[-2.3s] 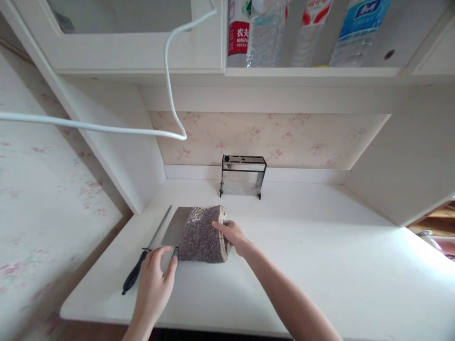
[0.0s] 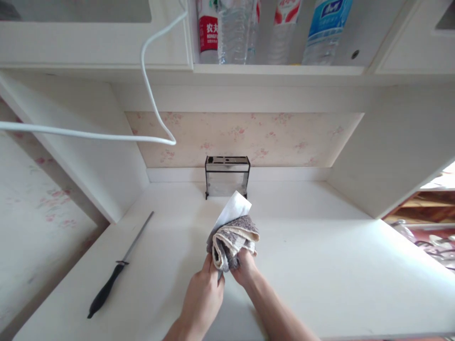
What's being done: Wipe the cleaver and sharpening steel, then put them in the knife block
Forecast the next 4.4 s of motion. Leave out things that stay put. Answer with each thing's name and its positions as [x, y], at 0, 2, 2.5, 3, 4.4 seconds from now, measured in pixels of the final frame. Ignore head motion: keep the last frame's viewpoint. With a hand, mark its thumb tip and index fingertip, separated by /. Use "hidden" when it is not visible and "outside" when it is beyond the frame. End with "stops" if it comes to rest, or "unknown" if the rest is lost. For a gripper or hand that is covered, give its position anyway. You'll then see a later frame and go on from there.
folded gray-brown cloth: [233, 241] [237, 236] [238, 237] [252, 230] hidden
cleaver with dark handle: [230, 214] [220, 224] [225, 215] [220, 260] [218, 240]
left hand: [217, 273]/[222, 258] [207, 253]/[212, 274] [213, 251]/[220, 273] [201, 271]/[209, 291] [214, 261]/[210, 265]
right hand: [227, 239]/[227, 232] [232, 238]/[231, 236] [230, 240]/[231, 232] [244, 228]/[244, 223] unknown

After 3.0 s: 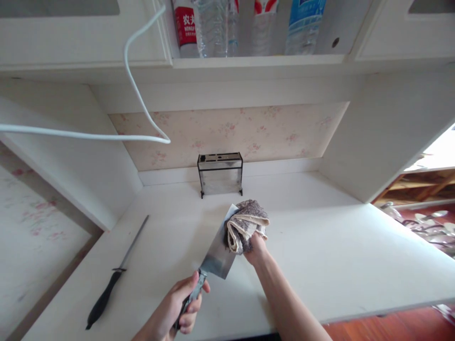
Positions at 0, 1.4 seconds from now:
cleaver with dark handle: [217, 258] [215, 238]
left hand: [198, 270]/[207, 290] [211, 259]/[208, 263]

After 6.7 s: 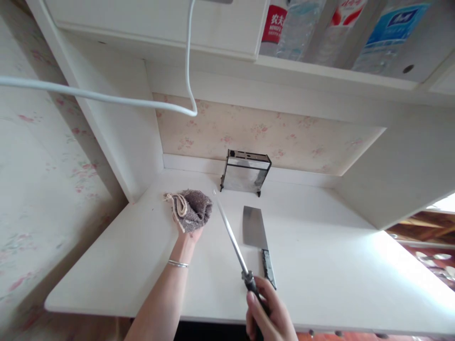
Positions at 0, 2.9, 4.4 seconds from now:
folded gray-brown cloth: [191, 209] [195, 211] [210, 212]
sharpening steel with black handle: hidden [251, 247] [227, 244]
left hand: [182, 200]/[192, 192] [186, 204]/[196, 196] [193, 214]/[201, 212]

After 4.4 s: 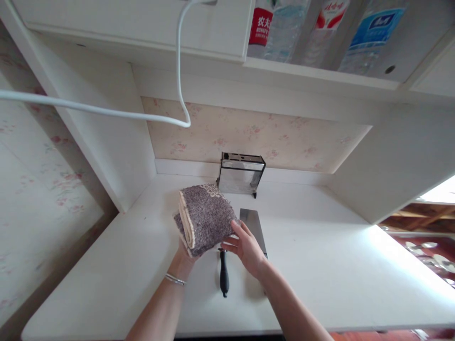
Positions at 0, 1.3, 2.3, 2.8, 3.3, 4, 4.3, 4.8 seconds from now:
folded gray-brown cloth: [205, 219] [313, 248] stops
cleaver with dark handle: [255, 232] [255, 232] [263, 230] [293, 184] [278, 144] [278, 140] [268, 147] [262, 159]
left hand: [187, 222]/[196, 219] [217, 218]/[223, 218] [223, 223]/[225, 226] stops
right hand: [233, 224]/[230, 219] [340, 253]/[346, 250] [274, 261]/[269, 253] [319, 181]/[317, 182] [299, 134]/[297, 140] [294, 123]/[295, 132] [280, 129]/[283, 138] [255, 153]/[260, 157]

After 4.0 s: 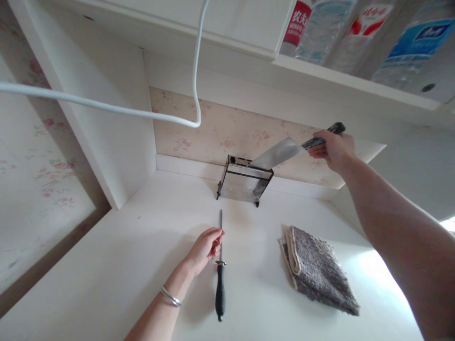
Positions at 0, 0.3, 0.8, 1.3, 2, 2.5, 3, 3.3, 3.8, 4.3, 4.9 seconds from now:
cleaver with dark handle: [292, 149] [280, 155] [271, 168] stops
sharpening steel with black handle: [221, 263] [221, 263] [221, 263] [221, 263] [223, 262] [238, 208] [246, 115] [250, 122] [257, 126] [257, 151] [255, 160]
left hand: [224, 232]/[224, 235] [224, 231]/[225, 235] [224, 231]/[225, 235] [226, 233]/[227, 238] [230, 277]/[228, 278] [245, 216]/[248, 214] [259, 112]/[248, 111] [258, 119]/[249, 120] [267, 123]/[255, 123] [263, 152]/[255, 152] [259, 164]/[249, 160]
right hand: [314, 134]/[313, 143] [296, 138]/[297, 147] [265, 160]/[269, 165] [273, 183]/[272, 182] [244, 240]/[240, 243] stops

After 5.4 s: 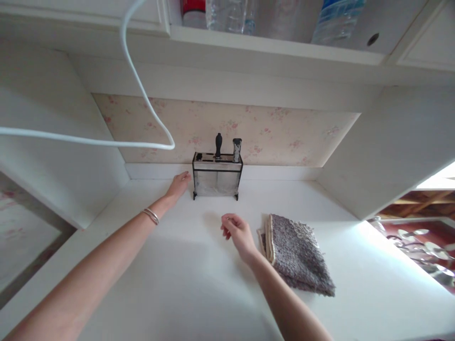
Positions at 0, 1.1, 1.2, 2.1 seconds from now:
metal knife block with black frame: [217, 176] [272, 184] [275, 184] [270, 185]
cleaver with dark handle: [237, 154] [301, 162] [306, 163] [301, 162]
sharpening steel with black handle: [218, 154] [279, 162] [282, 163] [279, 162]
right hand: [224, 219]/[221, 220] [295, 185]/[297, 173] [298, 187]/[301, 174] [254, 247]/[251, 249]

